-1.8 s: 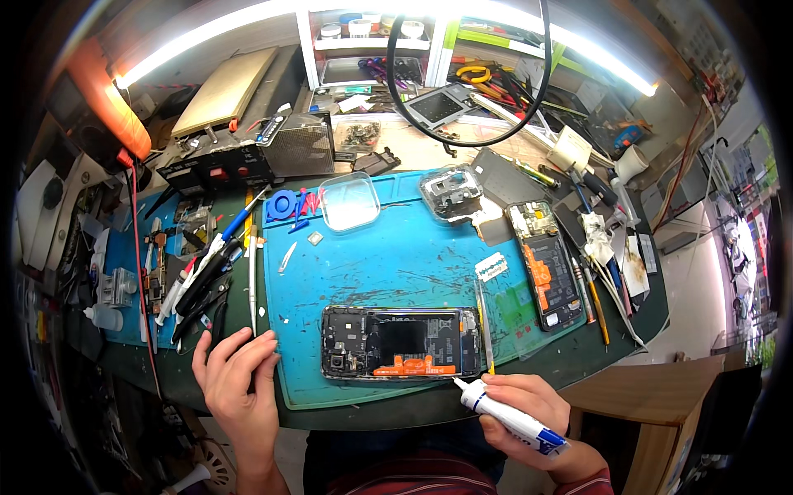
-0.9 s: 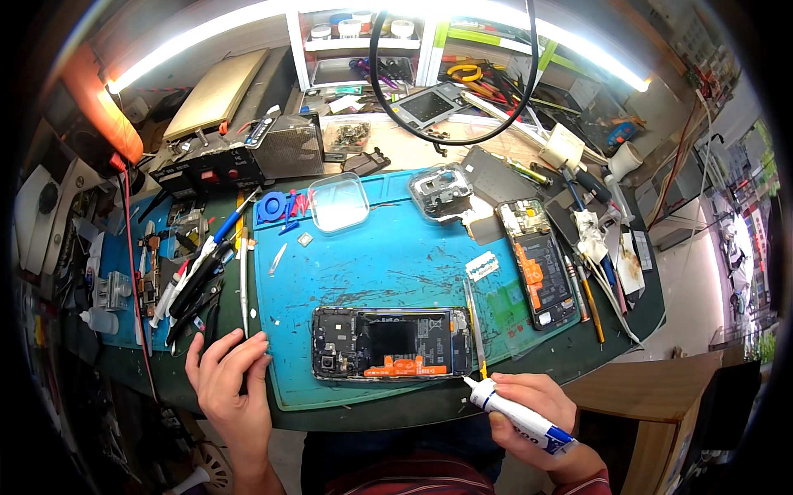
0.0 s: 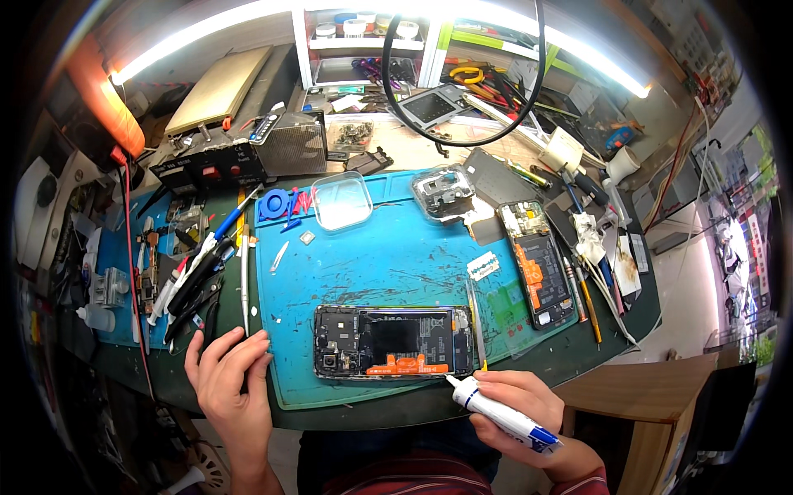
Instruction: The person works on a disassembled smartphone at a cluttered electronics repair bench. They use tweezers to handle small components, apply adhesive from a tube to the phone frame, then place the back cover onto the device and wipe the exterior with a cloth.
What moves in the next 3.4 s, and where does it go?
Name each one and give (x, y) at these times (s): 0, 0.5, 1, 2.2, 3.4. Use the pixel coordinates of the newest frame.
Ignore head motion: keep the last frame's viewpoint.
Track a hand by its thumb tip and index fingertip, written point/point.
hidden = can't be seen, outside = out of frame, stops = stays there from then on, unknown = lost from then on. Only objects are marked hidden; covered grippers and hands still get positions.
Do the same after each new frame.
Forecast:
white and blue B-7000 glue tube: (506, 416) (497, 415) (583, 376) (522, 437) (541, 448)
small white glue cap: hidden hidden (248, 370) (479, 459) (483, 456)
right hand: (467, 418)/(480, 386) (459, 416)/(469, 384) (596, 372)/(584, 340) (529, 437)/(515, 420) (519, 465)/(524, 425)

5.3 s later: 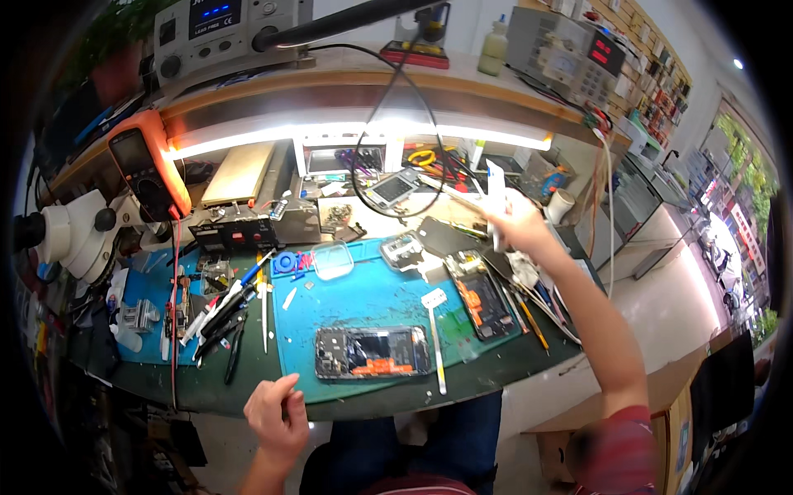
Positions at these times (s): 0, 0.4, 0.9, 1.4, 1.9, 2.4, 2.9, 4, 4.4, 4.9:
white phone back cover with dark inner side: (393, 189) (393, 189) (393, 189) (391, 188) (426, 226) (477, 284) (470, 411) (456, 387) (478, 411) (389, 360)
left hand: (297, 391)/(296, 382) (306, 411)/(297, 381) (298, 395)/(276, 367) (305, 382)/(275, 355) (304, 385)/(275, 359) (316, 391)/(299, 365) (428, 409)/(433, 401) (428, 419)/(432, 422) (451, 443)/(463, 445) (365, 431)/(376, 416)
right hand: (477, 205)/(489, 199) (458, 139)/(469, 146) (498, 233)/(492, 224) (406, 192)/(416, 194) (390, 187)/(391, 187) (497, 300)/(494, 280) (491, 414)/(481, 391) (509, 417)/(494, 396) (510, 423)/(451, 399) (434, 394)/(412, 354)

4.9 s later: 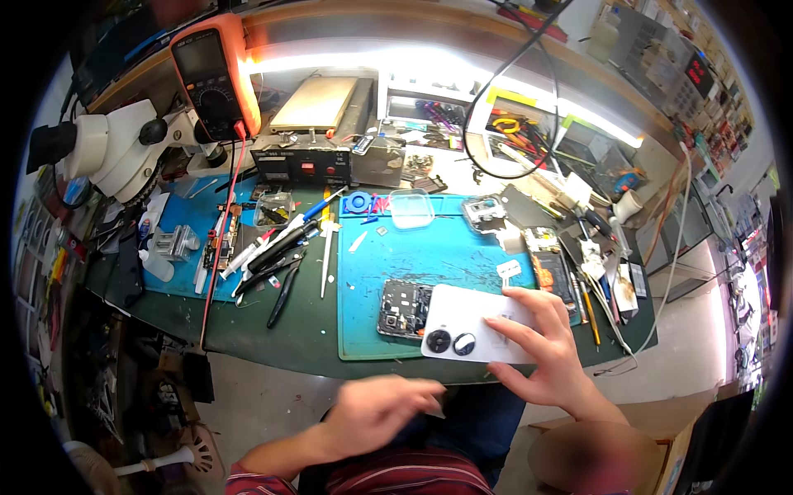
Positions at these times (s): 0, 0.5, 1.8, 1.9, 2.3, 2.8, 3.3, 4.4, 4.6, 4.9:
white phone back cover with dark inner side: (481, 325) (422, 308) (420, 306) (421, 306) (424, 308) (428, 309) (445, 310) stops
left hand: (418, 398)/(435, 383) (393, 357)/(386, 281) (399, 348)/(394, 279) (399, 348)/(398, 283) (393, 346)/(403, 298) (387, 347)/(414, 310) (386, 343)/(410, 311) (395, 335)/(416, 307) (384, 340)/(407, 323) (392, 362)/(411, 327)
right hand: (496, 369)/(490, 322) (451, 358)/(444, 311) (455, 361)/(451, 310) (454, 362)/(451, 310) (454, 364)/(450, 310) (451, 363)/(446, 310) (483, 370)/(483, 329) (478, 376)/(474, 335) stops

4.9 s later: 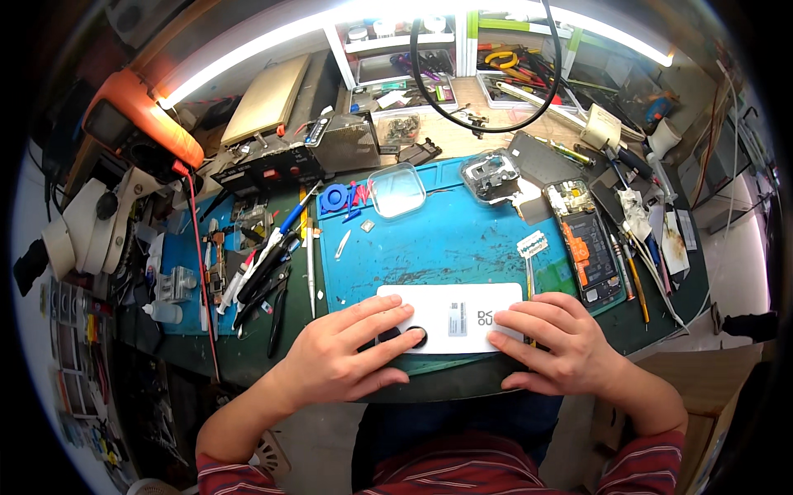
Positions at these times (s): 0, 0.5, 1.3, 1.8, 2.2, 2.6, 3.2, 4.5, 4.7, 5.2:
white phone back cover with dark inner side: (450, 318) (454, 317) (454, 318) (454, 300) (440, 253) hidden hidden hidden hidden hidden
black smartphone body: hidden hidden hidden hidden (440, 275) (392, 233) (383, 222) (389, 240) stops
left hand: (403, 375)/(417, 335) (446, 382)/(461, 322) (455, 376)/(471, 318) (440, 334)/(457, 301) (392, 260)/(391, 230) (388, 241)/(392, 225) (382, 232)/(383, 206) (389, 255)/(390, 227) (393, 254)/(396, 226) (397, 255)/(399, 229)
right hand: (504, 381)/(496, 335) (493, 398)/(494, 330) (492, 397)/(509, 316) (489, 350)/(489, 309) (482, 290)/(481, 267) (439, 267)/(430, 245) (441, 236)/(422, 207) (456, 268)/(433, 229) stops

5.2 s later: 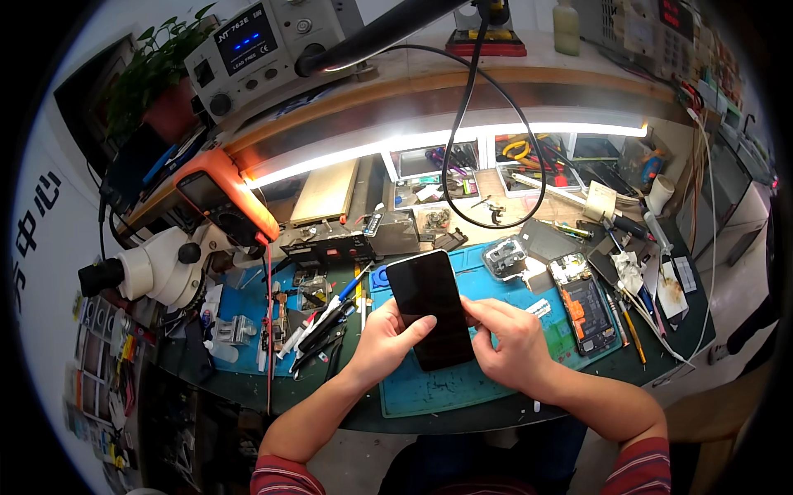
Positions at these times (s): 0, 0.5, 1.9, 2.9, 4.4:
black smartphone body: (431, 309) (433, 309) (432, 310) (454, 343) (451, 374)
left hand: (432, 320)/(434, 301) (434, 319)/(436, 300) (433, 321)/(437, 299) (452, 352)/(457, 328) (435, 370)/(439, 346)
right hand: (480, 331)/(462, 301) (481, 330)/(462, 302) (485, 329)/(465, 300) (493, 286)/(486, 280) (634, 335)/(624, 330)

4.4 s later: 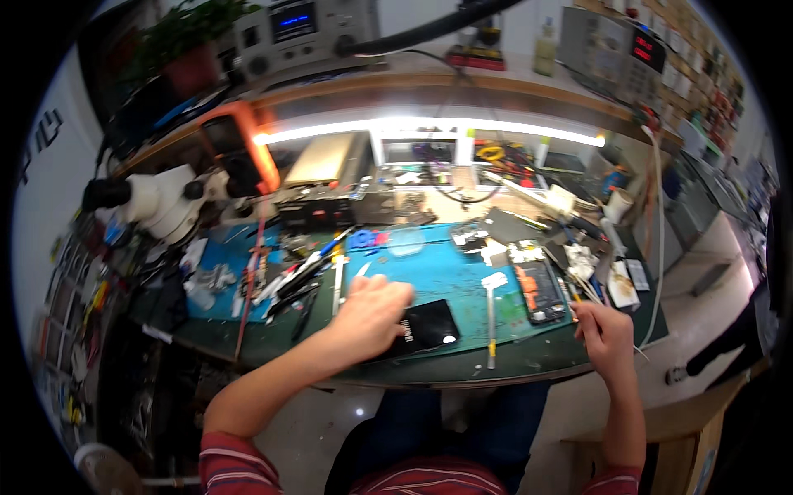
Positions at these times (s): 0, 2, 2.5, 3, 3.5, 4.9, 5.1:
small white wiping cloth: hidden (345, 340) (342, 352) (360, 413) (343, 417) (383, 408) (461, 356)
small translucent squeeze bottle: (200, 296) (200, 296) (200, 296) (208, 312) (299, 407) (202, 319) (204, 320)
left hand: (401, 328)/(407, 304) (318, 331)/(334, 321) (274, 352)/(274, 331) (219, 321)/(205, 300) (289, 413)/(300, 396) (210, 328)/(196, 312) (210, 328)/(190, 308)
right hand: (586, 308)/(576, 306) (357, 351)/(356, 320) (344, 360)/(334, 345) (362, 412)/(351, 402) (347, 412)/(338, 408) (389, 410)/(376, 396) (467, 361)/(458, 345)

